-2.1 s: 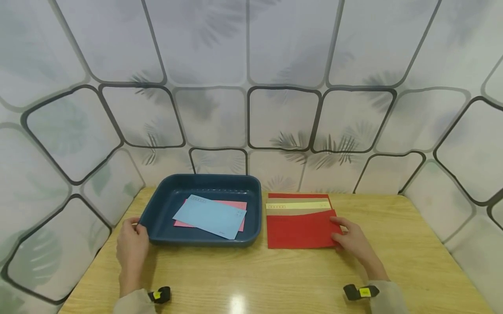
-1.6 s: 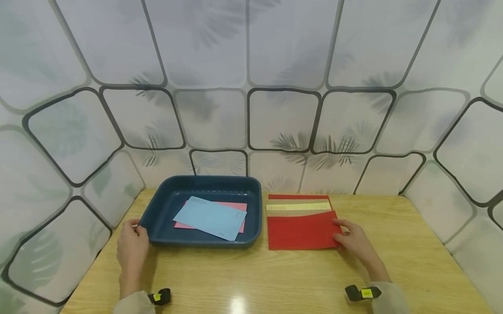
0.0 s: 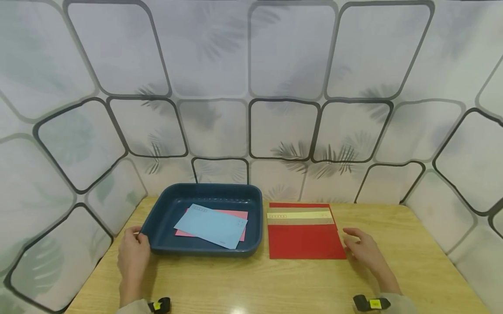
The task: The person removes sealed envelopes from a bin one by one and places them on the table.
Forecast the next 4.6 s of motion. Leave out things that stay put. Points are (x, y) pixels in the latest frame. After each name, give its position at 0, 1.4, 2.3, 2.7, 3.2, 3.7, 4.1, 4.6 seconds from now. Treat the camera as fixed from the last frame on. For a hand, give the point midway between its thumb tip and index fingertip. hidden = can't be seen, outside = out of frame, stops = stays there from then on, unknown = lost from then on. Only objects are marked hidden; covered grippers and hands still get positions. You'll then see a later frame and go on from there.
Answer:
right hand: (344, 235) (330, 234) (307, 230) (295, 227) (261, 222) (246, 221) (231, 222) (219, 224)

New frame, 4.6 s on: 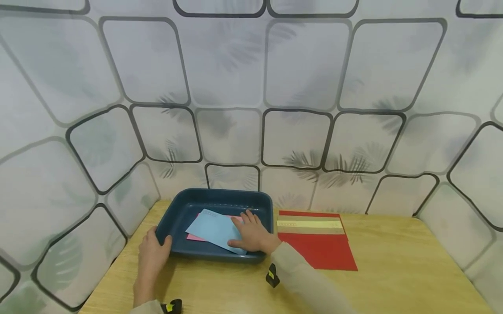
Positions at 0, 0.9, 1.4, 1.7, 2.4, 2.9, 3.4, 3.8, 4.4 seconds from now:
light blue envelope: (221, 231) (221, 230) (221, 230) (221, 230) (220, 229) (219, 224) (221, 225) (222, 226) (226, 218)

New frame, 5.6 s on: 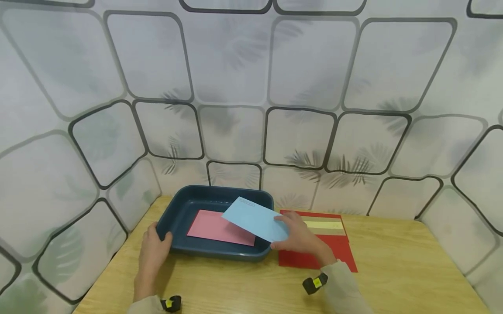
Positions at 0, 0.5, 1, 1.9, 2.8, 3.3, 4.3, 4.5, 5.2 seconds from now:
light blue envelope: (256, 220) (264, 229) (271, 233) (282, 234) (297, 238) (304, 240) (310, 243) (309, 244) (306, 257)
right hand: (272, 231) (279, 241) (285, 247) (297, 247) (315, 249) (323, 251) (328, 254) (327, 256) (325, 264)

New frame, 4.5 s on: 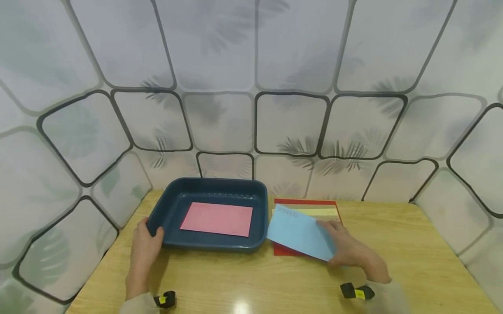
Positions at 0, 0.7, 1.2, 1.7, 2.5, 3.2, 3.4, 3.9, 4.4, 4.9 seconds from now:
light blue envelope: (303, 233) (301, 244) (304, 243) (308, 243) (307, 244) (309, 245) stops
right hand: (321, 244) (319, 251) (321, 246) (326, 246) (326, 248) (326, 249) (325, 249) (320, 245) (313, 222) (310, 220)

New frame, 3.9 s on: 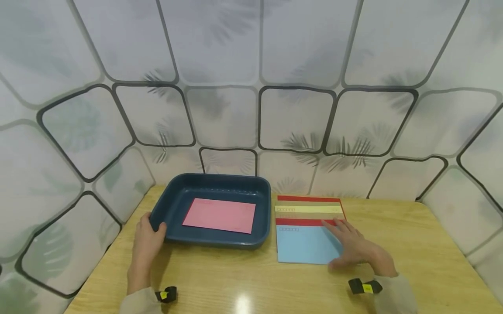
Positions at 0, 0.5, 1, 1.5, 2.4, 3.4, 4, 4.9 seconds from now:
right hand: (324, 242) (318, 219) (314, 218) (307, 223) (264, 214) (240, 208) (245, 212) (243, 213)

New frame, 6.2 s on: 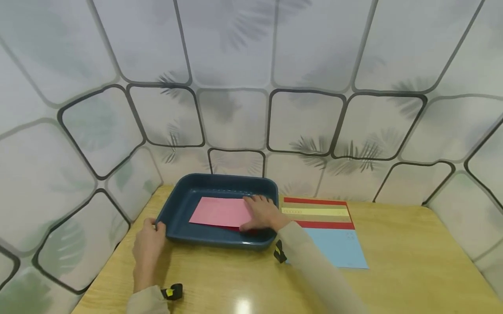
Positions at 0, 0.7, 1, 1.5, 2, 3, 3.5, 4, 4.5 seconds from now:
pink envelope: (226, 212) (225, 216) (225, 215) (224, 211) (231, 208) (245, 204) (251, 207) (264, 218) (272, 224)
right hand: (242, 213) (243, 225) (243, 226) (240, 215) (245, 211) (265, 208) (273, 212) (286, 223) (293, 231)

